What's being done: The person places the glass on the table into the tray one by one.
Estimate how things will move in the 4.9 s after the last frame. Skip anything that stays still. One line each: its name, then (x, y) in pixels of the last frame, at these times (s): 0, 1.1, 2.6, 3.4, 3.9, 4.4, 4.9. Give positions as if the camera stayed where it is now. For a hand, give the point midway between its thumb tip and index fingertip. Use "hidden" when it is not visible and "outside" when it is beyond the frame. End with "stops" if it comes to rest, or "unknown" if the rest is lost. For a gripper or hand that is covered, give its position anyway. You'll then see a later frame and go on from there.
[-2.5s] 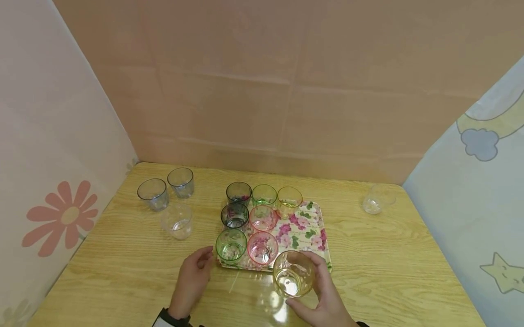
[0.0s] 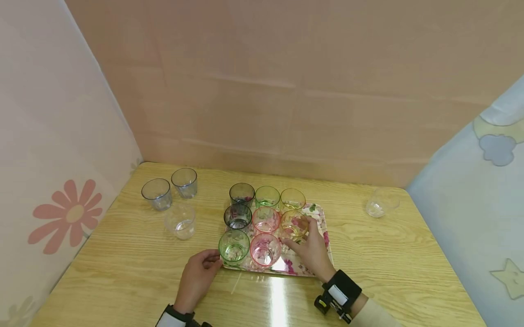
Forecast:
left hand: (222, 261) (223, 260) (208, 246) (168, 211) (175, 215) (184, 217) (184, 221)
right hand: (296, 230) (328, 242) (337, 277) stops

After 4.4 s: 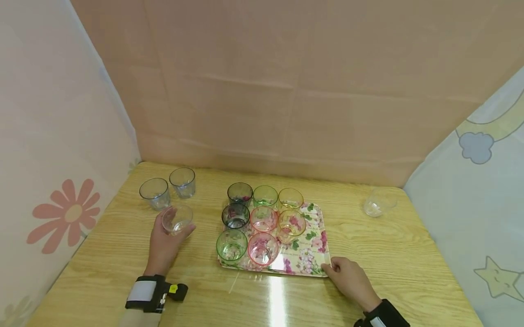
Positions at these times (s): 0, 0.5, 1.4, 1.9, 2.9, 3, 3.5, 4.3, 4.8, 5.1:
clear colorless glass: (178, 221) (176, 225) (195, 235) (240, 254) (283, 277) (282, 278) (285, 280) (309, 271) (313, 261) (309, 258)
left hand: (182, 217) (182, 221) (202, 232) (251, 256) (281, 284) (280, 285) (279, 285) (211, 246) (218, 257) (221, 260)
right hand: (334, 275) (334, 276) (335, 257) (318, 248) (299, 266) (295, 271) (294, 281) (313, 273) (316, 264) (313, 260)

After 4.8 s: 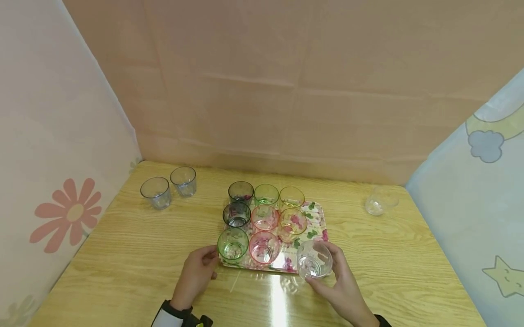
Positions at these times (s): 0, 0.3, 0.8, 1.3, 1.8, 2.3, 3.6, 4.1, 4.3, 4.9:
clear colorless glass: (314, 260) (311, 257) (307, 255) (298, 254) stops
left hand: (219, 256) (222, 259) (222, 259) (221, 260) (222, 259) (222, 259) (222, 260) (222, 259) (222, 259) (190, 218)
right hand: (317, 262) (315, 259) (311, 257) (301, 258) (299, 258) (298, 257) (340, 268) (336, 277) stops

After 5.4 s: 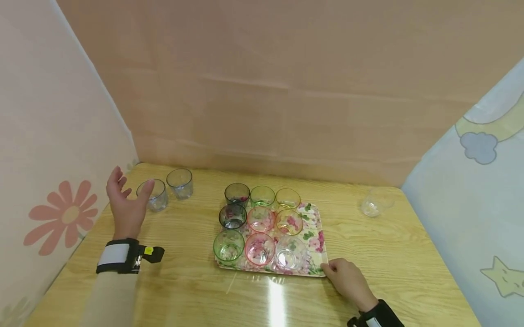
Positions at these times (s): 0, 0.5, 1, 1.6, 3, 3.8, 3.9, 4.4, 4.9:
blue-gray tinted glass: (154, 195) (154, 195) (153, 195) (153, 196) (174, 206) (221, 227) (234, 234) (289, 268) (296, 271)
left hand: (134, 174) (132, 186) (144, 191) (152, 191) (176, 202) (228, 230) (241, 237) (295, 272) (297, 272)
right hand: (333, 277) (333, 277) (333, 276) (333, 276) (333, 276) (338, 251) (336, 246) (319, 231) (317, 238)

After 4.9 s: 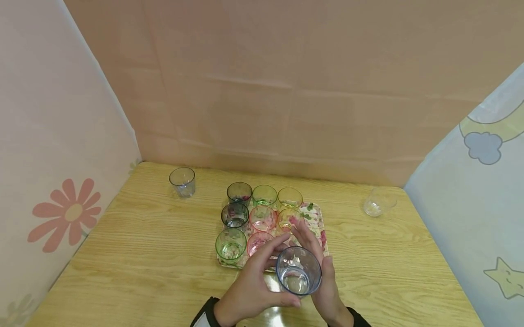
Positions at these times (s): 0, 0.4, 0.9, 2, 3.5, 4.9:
blue-gray tinted glass: (298, 271) (295, 266) (291, 265) (339, 253) (317, 211) (314, 205)
left hand: (300, 272) (289, 261) (277, 255) (219, 247) stops
right hand: (320, 238) (314, 245) (298, 263) (345, 252) (323, 210) (324, 201)

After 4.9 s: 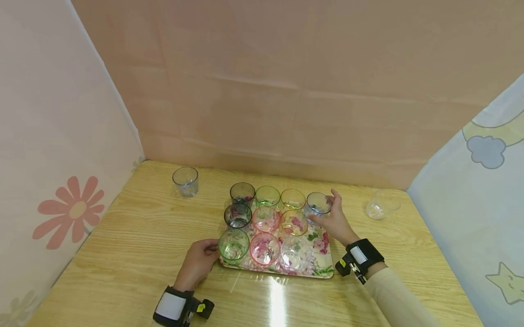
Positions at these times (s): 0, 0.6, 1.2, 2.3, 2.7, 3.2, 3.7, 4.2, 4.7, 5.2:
blue-gray tinted glass: (186, 182) (186, 182) (186, 182) (186, 182) (186, 182) (186, 182) (187, 181) (189, 183) (190, 179) (198, 180)
left hand: (223, 249) (222, 250) (222, 250) (220, 234) (198, 183) (175, 165) (184, 173) (191, 177) (189, 172) (200, 173)
right hand: (327, 203) (344, 212) (341, 258) (337, 278) stops

